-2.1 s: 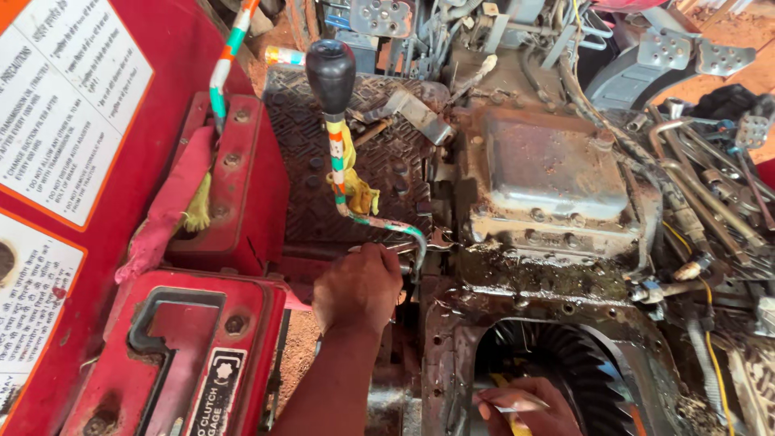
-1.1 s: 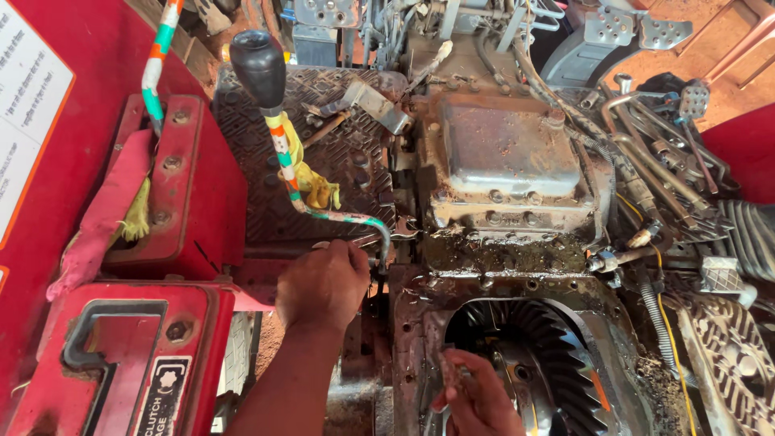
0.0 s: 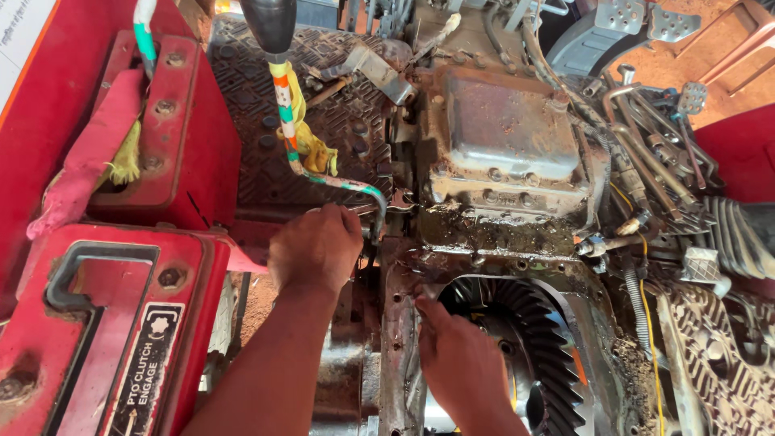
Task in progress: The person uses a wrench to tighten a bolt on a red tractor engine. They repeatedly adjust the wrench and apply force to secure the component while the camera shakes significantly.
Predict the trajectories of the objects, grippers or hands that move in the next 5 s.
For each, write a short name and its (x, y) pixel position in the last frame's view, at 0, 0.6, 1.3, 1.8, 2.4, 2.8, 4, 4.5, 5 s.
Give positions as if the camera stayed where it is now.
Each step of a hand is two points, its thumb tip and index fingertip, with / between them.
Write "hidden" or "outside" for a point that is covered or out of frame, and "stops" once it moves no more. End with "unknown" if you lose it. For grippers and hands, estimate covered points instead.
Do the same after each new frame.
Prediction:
right hand: (427, 337)/(425, 309) (411, 279)/(407, 261) (407, 288)/(403, 259) (432, 328)/(444, 295) (438, 302)/(435, 285) (425, 283)/(423, 271) (415, 282)/(411, 270) (409, 285)/(401, 273) (421, 280)/(417, 264)

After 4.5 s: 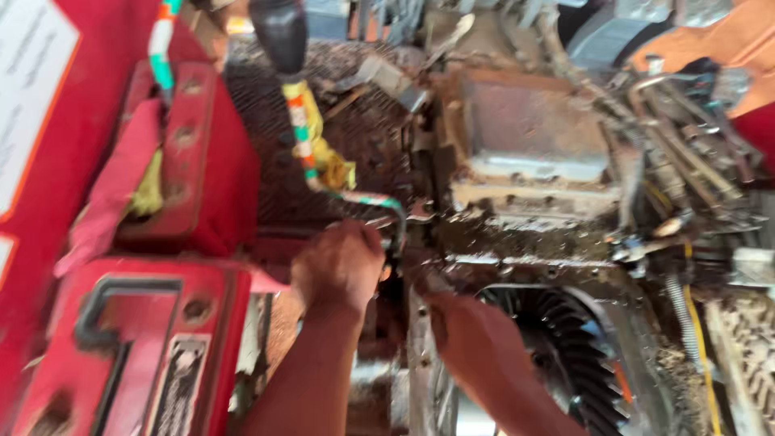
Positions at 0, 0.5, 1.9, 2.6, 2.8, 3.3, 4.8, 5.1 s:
flat orange metal scraper blade: hidden hidden hidden hidden hidden hidden (451, 307) (430, 297)
right hand: (430, 300)/(422, 287) (442, 295)/(437, 278) (462, 314)/(463, 305) (449, 303)/(450, 295) (450, 298)/(454, 292) (439, 303)/(441, 293) (431, 307)/(442, 296) (438, 306)/(437, 291)

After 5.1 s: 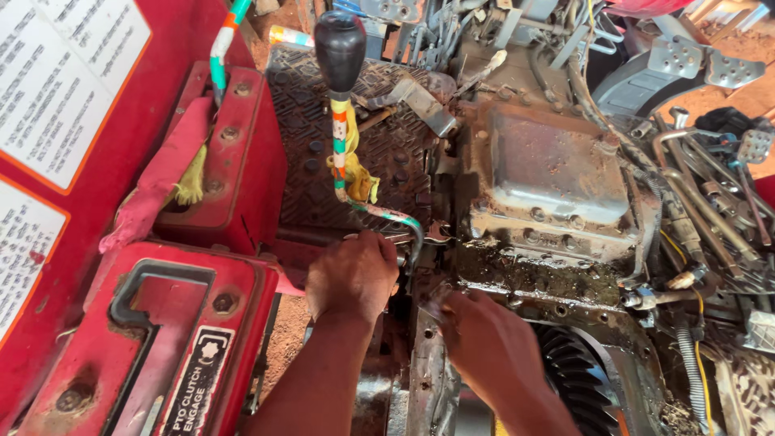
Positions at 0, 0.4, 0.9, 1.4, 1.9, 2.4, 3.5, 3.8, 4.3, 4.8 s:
flat orange metal scraper blade: (438, 312) (436, 256) (470, 270) (449, 302) (482, 351) (463, 399) (467, 388) (473, 384) (428, 394) (503, 314)
right hand: (445, 322)/(445, 307) (443, 262)/(446, 262) (461, 270)/(466, 259) (429, 312)/(434, 298) (465, 367)/(479, 343) (475, 412)/(469, 395) (456, 378)/(455, 368) (458, 357)/(464, 354) (435, 348)/(438, 339) (467, 327)/(469, 325)

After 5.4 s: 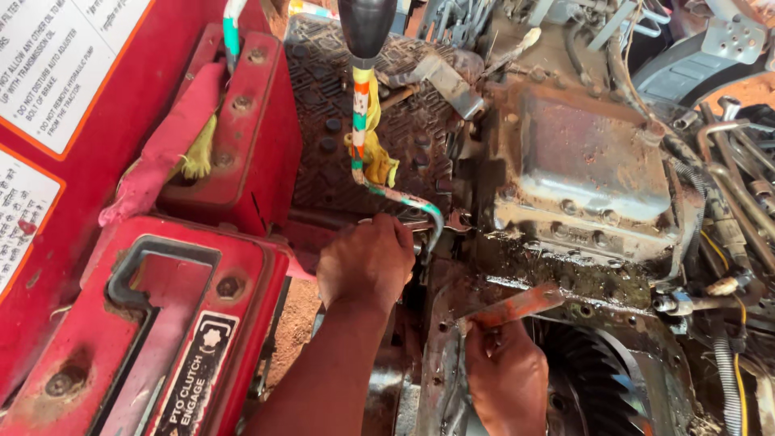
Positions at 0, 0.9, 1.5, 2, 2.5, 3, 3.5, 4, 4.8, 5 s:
flat orange metal scraper blade: (511, 310) (494, 292) (486, 315) (499, 355) (508, 365) (471, 426) (507, 371) outside (468, 361) (467, 354)
right hand: (477, 321)/(483, 317) (456, 311)/(459, 309) (461, 335)/(464, 327) (466, 371)/(462, 365) (469, 375)/(475, 367) (465, 397)/(470, 391) (461, 388)/(465, 377) outside (476, 325)/(474, 310) (479, 323)/(471, 310)

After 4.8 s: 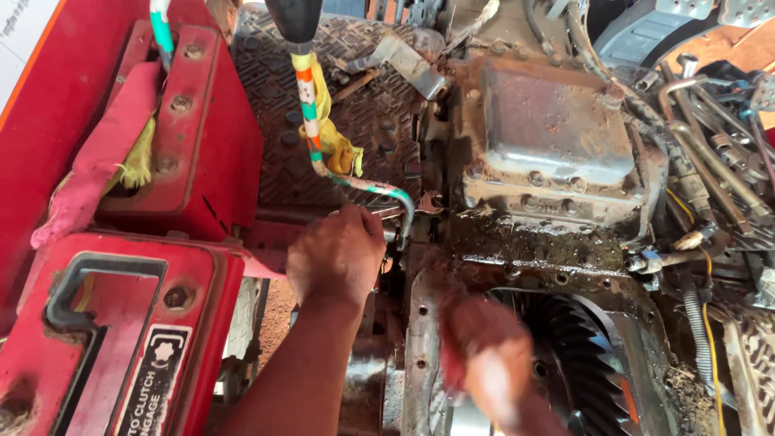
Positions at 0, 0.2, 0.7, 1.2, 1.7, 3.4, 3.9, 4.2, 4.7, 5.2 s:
flat orange metal scraper blade: (452, 351) (451, 344) (461, 340) (452, 316) (436, 311) outside (589, 413) (557, 396) (507, 370) (468, 325)
left hand: (364, 212)/(352, 229) (363, 214)/(352, 231) (369, 218)/(356, 229) (366, 214)/(356, 230) (365, 211)/(355, 229) (362, 216)/(345, 234) (432, 185)/(390, 185) (419, 177)/(386, 190) (417, 179)/(387, 189) (412, 175)/(386, 188)
right hand: (457, 314)/(454, 298) (460, 311)/(451, 299) (474, 302)/(468, 313) (471, 290)/(454, 294) (436, 292)/(431, 298) (518, 413)/(523, 395) unknown

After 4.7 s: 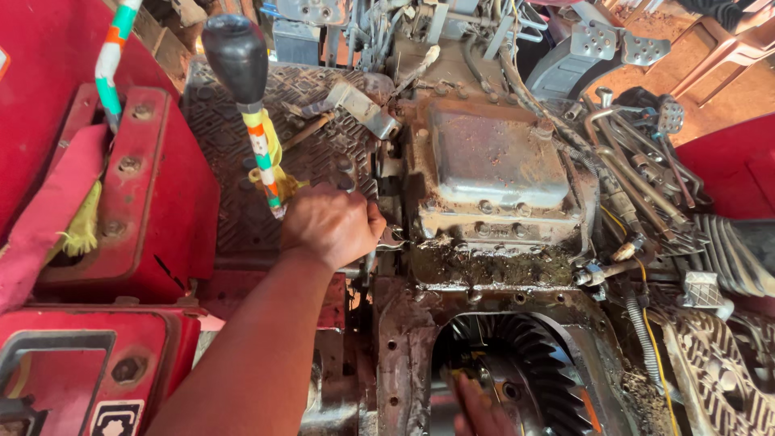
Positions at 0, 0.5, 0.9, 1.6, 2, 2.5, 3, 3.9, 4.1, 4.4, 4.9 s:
flat orange metal scraper blade: (482, 390) (439, 350) (430, 317) (423, 304) (472, 335) (451, 356) (490, 371) (444, 279) (427, 276) (428, 252) (405, 337)
right hand: (457, 402)/(458, 357) (441, 368)/(440, 332) (449, 354)/(442, 318) (431, 327)/(428, 306) (473, 334)/(476, 309) (474, 368)/(444, 331) (479, 376)/(451, 347) (417, 305)/(417, 296) (411, 295)/(417, 295) (409, 274)/(420, 276) (396, 329)/(393, 302)

